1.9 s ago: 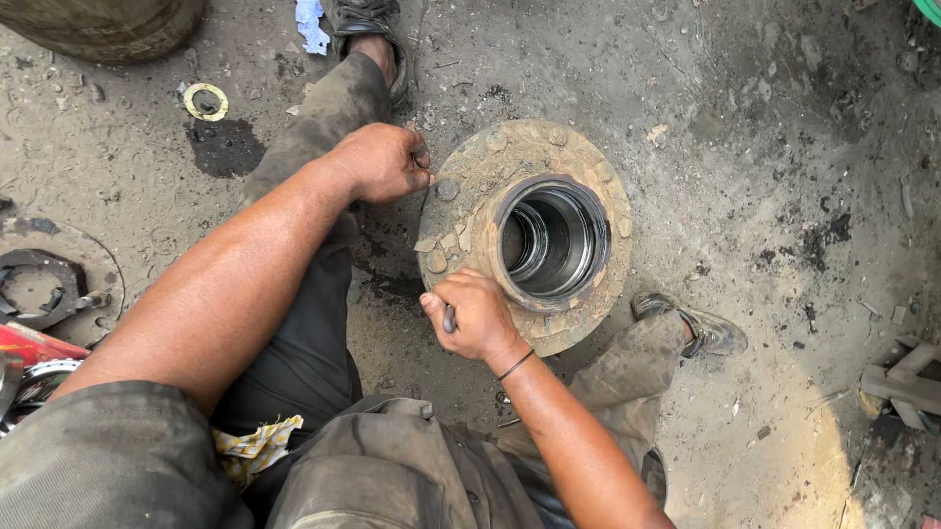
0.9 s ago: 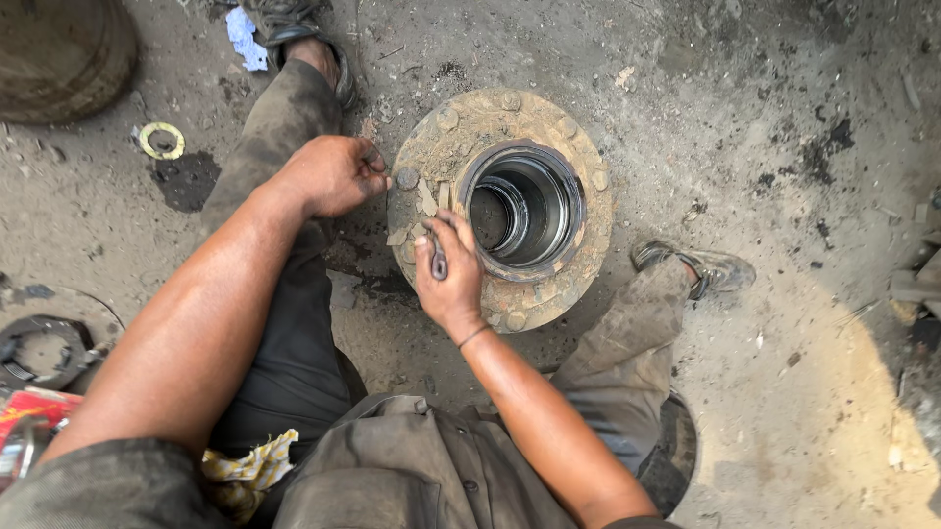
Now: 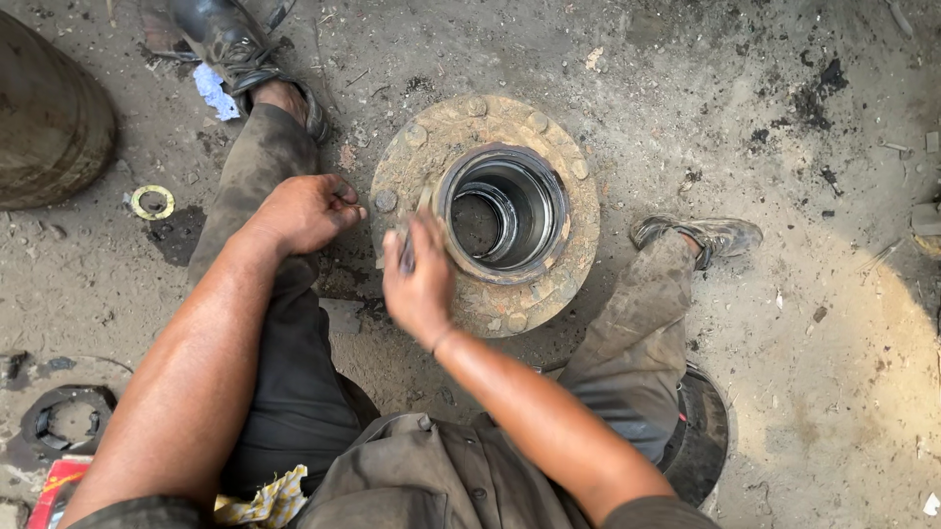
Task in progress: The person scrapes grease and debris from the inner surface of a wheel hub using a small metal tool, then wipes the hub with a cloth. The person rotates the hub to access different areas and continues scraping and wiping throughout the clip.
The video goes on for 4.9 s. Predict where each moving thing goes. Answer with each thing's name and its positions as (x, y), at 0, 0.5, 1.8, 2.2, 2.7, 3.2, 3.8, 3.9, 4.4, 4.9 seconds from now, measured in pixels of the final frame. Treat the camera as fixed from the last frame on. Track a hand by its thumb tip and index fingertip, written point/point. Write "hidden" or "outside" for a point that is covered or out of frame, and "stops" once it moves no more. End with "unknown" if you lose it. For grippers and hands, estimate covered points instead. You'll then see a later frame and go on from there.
small metal scraping knife: (410, 242) (397, 244) (385, 280) (378, 277) (392, 222) (397, 292) (522, 150) (525, 136) (469, 167) (441, 208)
right hand: (387, 239)/(408, 214) (386, 225)/(404, 205) (373, 278)/(390, 263) (362, 247)/(384, 234) (373, 208)/(391, 209) (376, 283)/(394, 273) (495, 145)/(497, 140) (503, 127)/(507, 119) (448, 172)/(449, 157) (428, 210)/(426, 194)

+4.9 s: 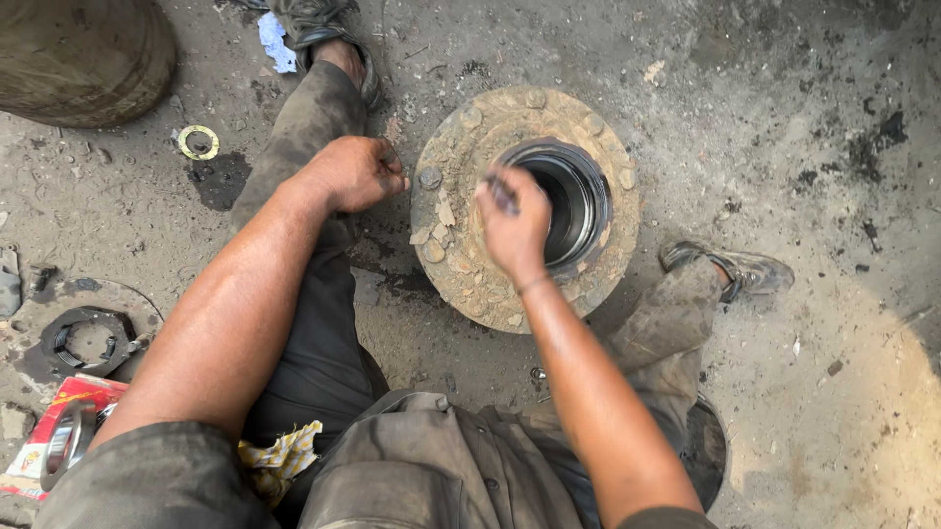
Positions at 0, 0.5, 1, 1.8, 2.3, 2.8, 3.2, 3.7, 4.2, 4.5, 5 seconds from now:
small metal scraping knife: (496, 188) (487, 201) (496, 238) (484, 239) (529, 278) (500, 293) (504, 289) (539, 292) (566, 309) (512, 286) (534, 302)
right hand: (482, 188)/(484, 172) (472, 201)/(476, 186) (487, 243)/(482, 237) (476, 243)/(474, 238) (520, 274)/(513, 270) (510, 291)/(505, 285) (512, 291)/(506, 285) (547, 294)/(543, 286) (561, 299)/(558, 293) (514, 288)/(511, 281) (536, 296)/(533, 291)

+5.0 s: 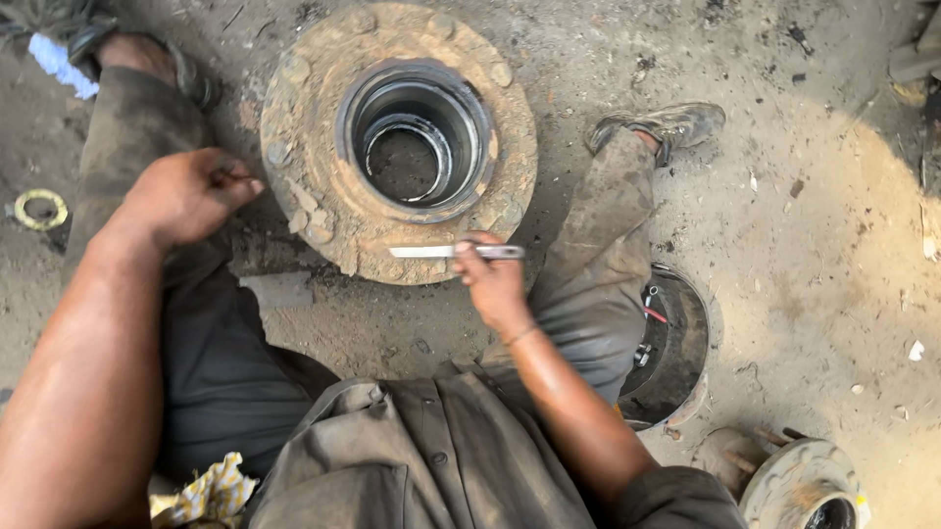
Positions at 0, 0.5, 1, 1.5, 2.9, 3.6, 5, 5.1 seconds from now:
small metal scraping knife: (457, 251) (530, 224) (500, 230) (515, 231) (398, 301) (401, 309) (374, 282) (390, 297)
right hand: (456, 245)/(453, 241) (542, 214)/(544, 211) (506, 225)/(504, 223) (501, 223)/(500, 220) (391, 325)/(390, 302) (415, 335)/(405, 315) (387, 303)/(377, 288) (404, 314)/(392, 299)

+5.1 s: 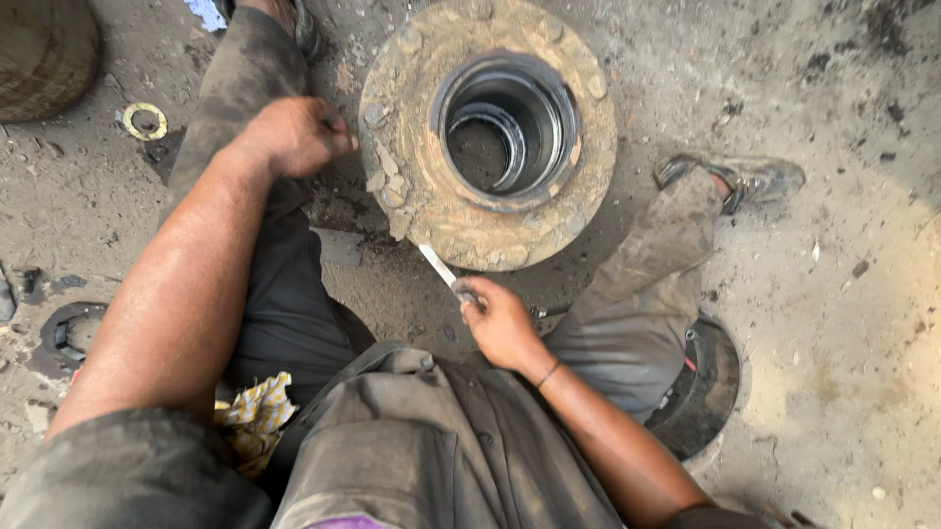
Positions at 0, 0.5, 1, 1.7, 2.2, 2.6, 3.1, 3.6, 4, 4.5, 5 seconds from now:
small metal scraping knife: (450, 279) (451, 284) (438, 265) (427, 250) (425, 252) (435, 274) (435, 274) (442, 291) (441, 290) (437, 287) (416, 293)
right hand: (460, 298)/(450, 282) (460, 312)/(452, 292) (438, 293)/(434, 271) (434, 285)/(438, 244) (429, 287)/(430, 250) (445, 321)/(447, 285) (430, 296)/(437, 315) (436, 307)/(442, 326) (435, 313)/(443, 327) (432, 300)/(434, 319) (402, 308)/(398, 322)

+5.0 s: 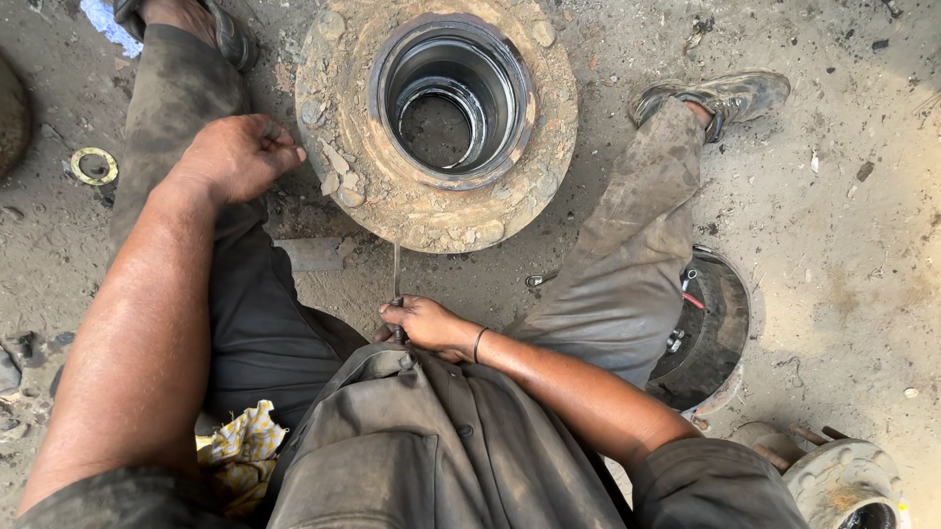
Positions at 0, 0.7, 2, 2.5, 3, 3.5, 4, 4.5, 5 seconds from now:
small metal scraping knife: (397, 291) (390, 285) (413, 279) (406, 275) (394, 268) (393, 277) (435, 275) (517, 234) (600, 149)
right hand: (385, 309)/(384, 322) (382, 291)/(373, 302) (399, 296)/(402, 298) (394, 292)/(402, 293) (378, 284)/(386, 286) (395, 300)/(403, 308) (422, 281)/(408, 288) (526, 260)/(526, 252) (599, 175)/(599, 171)

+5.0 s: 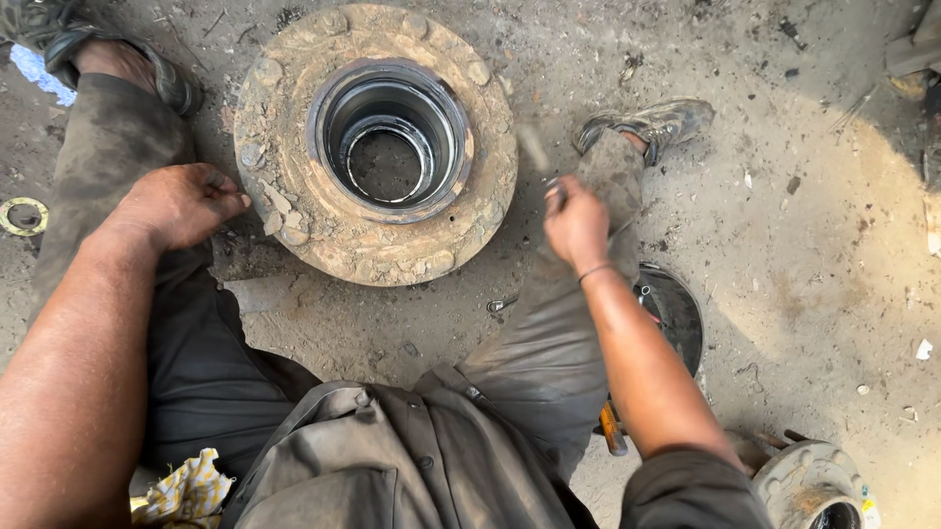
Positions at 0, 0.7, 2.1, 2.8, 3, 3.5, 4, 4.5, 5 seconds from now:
small metal scraping knife: (547, 170) (537, 144) (495, 154) (304, 137) (312, 125) (285, 181) (281, 186) (286, 147) (287, 137)
left hand: (244, 205)/(226, 192) (244, 202)/(224, 188) (245, 198)/(224, 183) (241, 197)/(227, 184) (242, 200)/(228, 186) (254, 195)/(244, 188) (268, 165)/(264, 179) (279, 148)/(278, 162) (277, 137)/(277, 148)
right hand: (549, 195)/(549, 191) (535, 154)/(537, 149) (510, 156)/(504, 130) (334, 158)/(327, 138) (333, 141)/(320, 117) (282, 196)/(273, 162) (262, 184)/(256, 167) (270, 171)/(263, 145) (281, 151)/(282, 136)

